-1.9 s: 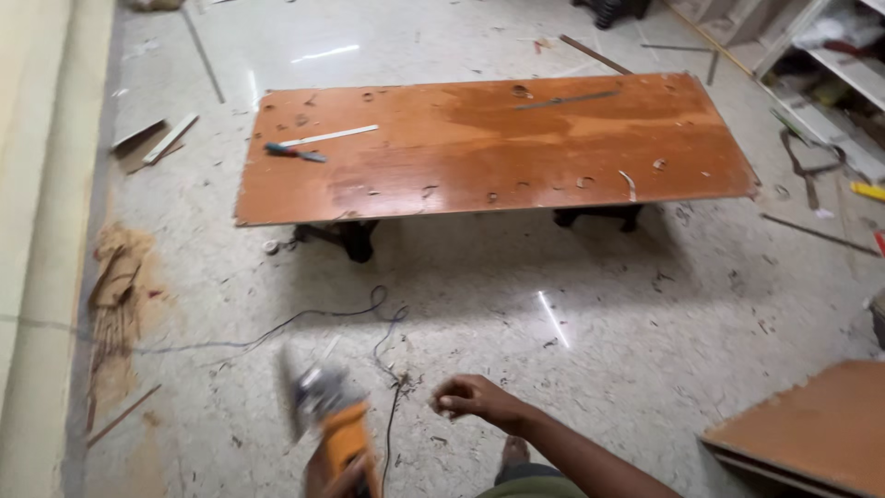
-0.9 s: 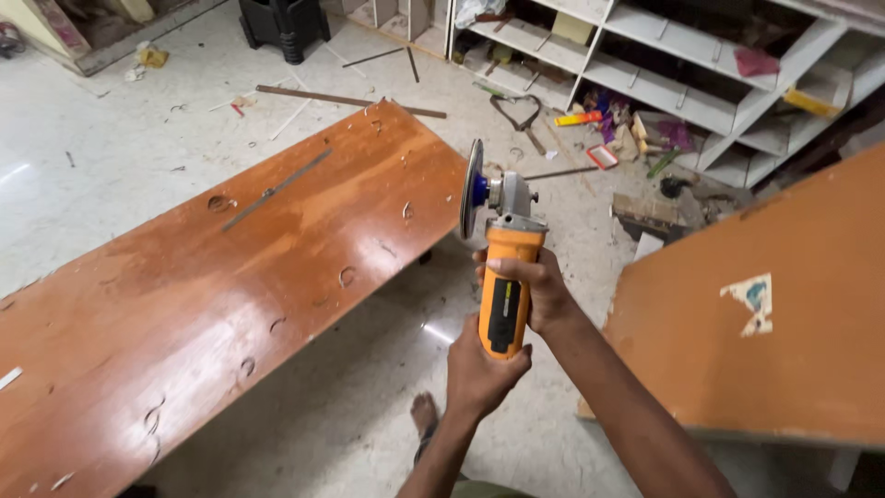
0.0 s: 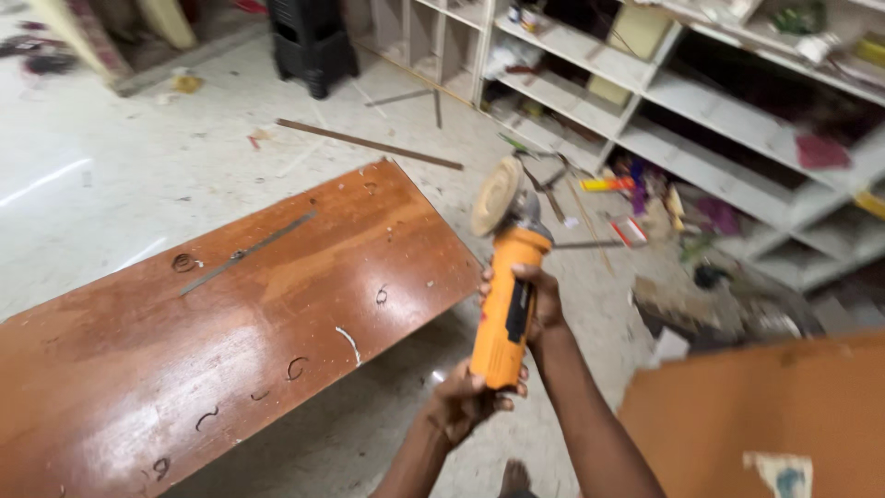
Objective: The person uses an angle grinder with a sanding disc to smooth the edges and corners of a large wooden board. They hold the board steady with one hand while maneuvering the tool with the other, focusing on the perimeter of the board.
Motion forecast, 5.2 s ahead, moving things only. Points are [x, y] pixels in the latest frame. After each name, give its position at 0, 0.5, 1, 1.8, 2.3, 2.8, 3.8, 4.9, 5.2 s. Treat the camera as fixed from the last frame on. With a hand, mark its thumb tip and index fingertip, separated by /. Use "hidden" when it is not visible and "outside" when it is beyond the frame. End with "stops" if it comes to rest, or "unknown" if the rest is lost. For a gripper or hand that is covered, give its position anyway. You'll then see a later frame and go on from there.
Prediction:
orange angle grinder: [510, 284] [526, 265] [550, 237] [550, 201] [547, 249] [583, 382] [531, 344] [523, 346] [525, 348]
left hand: [480, 373]/[512, 351] [519, 350]/[544, 333] [543, 320]/[568, 304] [566, 273]/[576, 250] [565, 317]/[575, 297] [586, 419]/[586, 407] [455, 322]/[433, 291] stops
right hand: [517, 264]/[493, 254] [540, 254]/[508, 251] [560, 228]/[530, 225] [554, 186]/[524, 190] [551, 241]/[527, 246] [582, 377]/[565, 383] [529, 344]/[520, 348] [521, 346]/[512, 351] [522, 348]/[512, 354]

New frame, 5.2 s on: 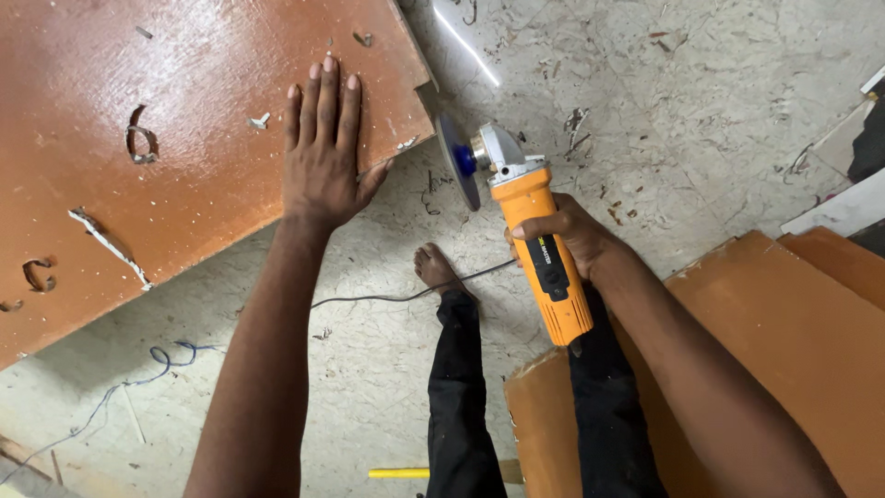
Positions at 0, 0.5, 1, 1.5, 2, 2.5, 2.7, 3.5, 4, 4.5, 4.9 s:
orange angle grinder: [532, 227] [531, 225] [533, 225] [534, 218] [541, 218] [550, 236] [566, 244] [525, 243] [468, 257] [489, 249] [506, 249]
left hand: [393, 155]/[351, 79] [393, 154]/[350, 80] [392, 153]/[347, 77] [394, 151]/[349, 75] [398, 148]/[351, 71] [382, 174]/[310, 101] [404, 293]/[366, 266] [581, 325]/[536, 281] [543, 332]/[507, 299] [553, 336]/[520, 296] [563, 338]/[522, 298]
right hand: [518, 234]/[509, 226] [519, 232]/[513, 229] [520, 232]/[512, 225] [520, 226]/[513, 222] [524, 228]/[520, 219] [529, 266]/[544, 231] [534, 269]/[563, 234] [494, 270]/[538, 236] [447, 295]/[481, 256] [461, 282]/[500, 248] [473, 283]/[515, 254]

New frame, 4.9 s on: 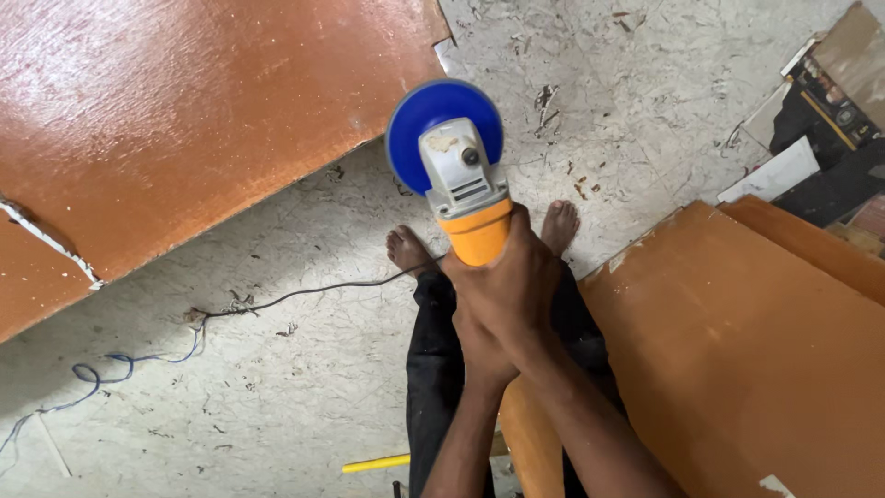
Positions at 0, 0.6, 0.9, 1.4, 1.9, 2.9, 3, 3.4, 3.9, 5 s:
orange angle grinder: [474, 217] [443, 224] [457, 223] [433, 227] [493, 212] [471, 221] [440, 233] [491, 201] [480, 209] [544, 191]
left hand: [536, 303]/[492, 267] [511, 307]/[473, 273] [520, 311]/[474, 272] [506, 301]/[465, 268] [555, 295]/[514, 253] [536, 290]/[500, 261] [522, 291]/[493, 269] [561, 284]/[520, 250] [561, 288]/[516, 251] [588, 282]/[547, 245]
right hand: [443, 253]/[485, 221] [412, 261]/[450, 219] [426, 262]/[464, 220] [411, 269]/[447, 224] [461, 243]/[506, 203] [448, 253]/[483, 209] [426, 258]/[456, 210] [471, 242]/[514, 200] [458, 243]/[498, 199] [511, 228]/[561, 192]

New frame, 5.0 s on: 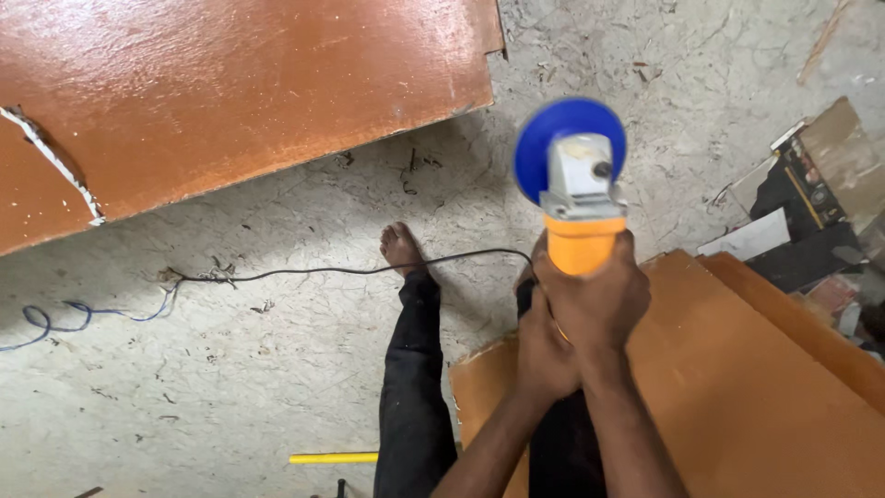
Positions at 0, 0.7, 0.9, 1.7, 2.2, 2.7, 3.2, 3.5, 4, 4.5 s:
orange angle grinder: [582, 228] [632, 225] [634, 217] [739, 142] [768, 45] outside [786, 56] [791, 40] [778, 0] outside
left hand: [606, 323]/[569, 279] [645, 336]/[593, 270] [673, 312]/[609, 261] [816, 232]/[715, 197] outside/[780, 80] outside/[862, 20] [834, 14]/[796, 24] outside/[786, 0] outside outside
right hand: [542, 255]/[597, 233] [589, 254]/[639, 228] [595, 251]/[641, 218] [697, 192]/[715, 160] [773, 107]/[747, 100] [838, 28]/[815, 3] [825, 81]/[813, 23] outside outside outside

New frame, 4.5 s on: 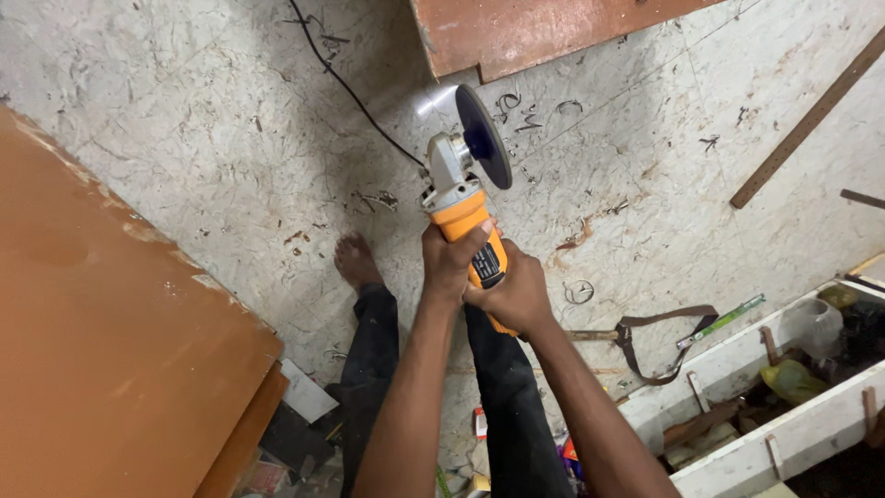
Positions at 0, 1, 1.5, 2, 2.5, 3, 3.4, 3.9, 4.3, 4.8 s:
orange angle grinder: [465, 223] [464, 215] [466, 211] [469, 203] [467, 198] [467, 196] [469, 194] stops
left hand: [488, 224]/[486, 216] [487, 213]/[487, 210] [488, 213]/[488, 208] [489, 206]/[485, 199] [488, 201]/[486, 196] [491, 198]/[487, 193] [493, 196]/[487, 189] [498, 195]/[496, 189] stops
right hand: [463, 287]/[487, 256] [467, 277]/[491, 254] [469, 277]/[493, 252] [468, 269]/[494, 247] [468, 267]/[493, 244] [469, 266]/[495, 244] [469, 263]/[496, 244] [474, 261]/[503, 240] stops

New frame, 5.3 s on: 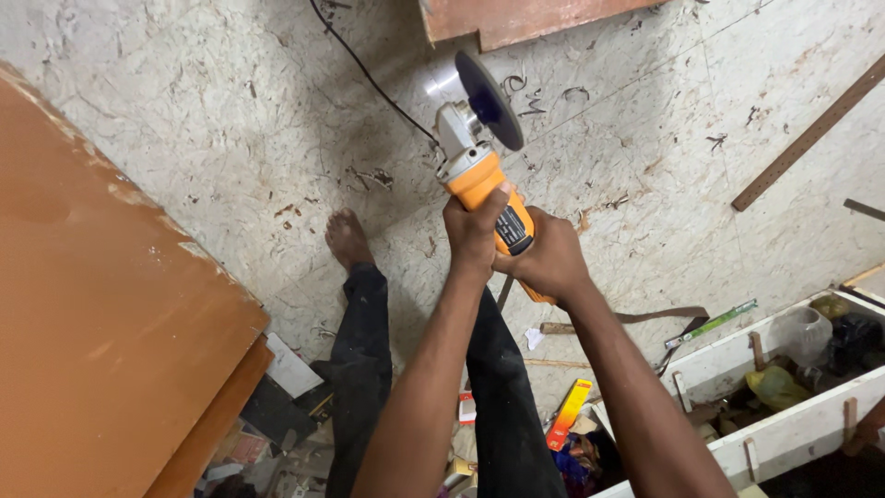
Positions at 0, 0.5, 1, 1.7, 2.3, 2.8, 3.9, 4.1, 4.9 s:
orange angle grinder: [483, 187] [481, 186] [484, 182] [479, 183] [480, 183] [486, 184] [491, 181] [488, 178] [495, 163]
left hand: [505, 189]/[502, 180] [503, 190]/[498, 175] [508, 187]/[501, 177] [501, 187]/[498, 181] [502, 186]/[500, 182] [509, 187]/[504, 179] [514, 184]/[509, 175] [512, 184]/[506, 175] [518, 168]/[512, 157]
right hand: [490, 259]/[517, 235] [487, 260]/[513, 233] [492, 256]/[518, 229] [480, 256]/[511, 233] [477, 253]/[504, 233] [484, 256]/[507, 236] [487, 254]/[509, 234] [486, 251]/[511, 231] [491, 238]/[515, 222]

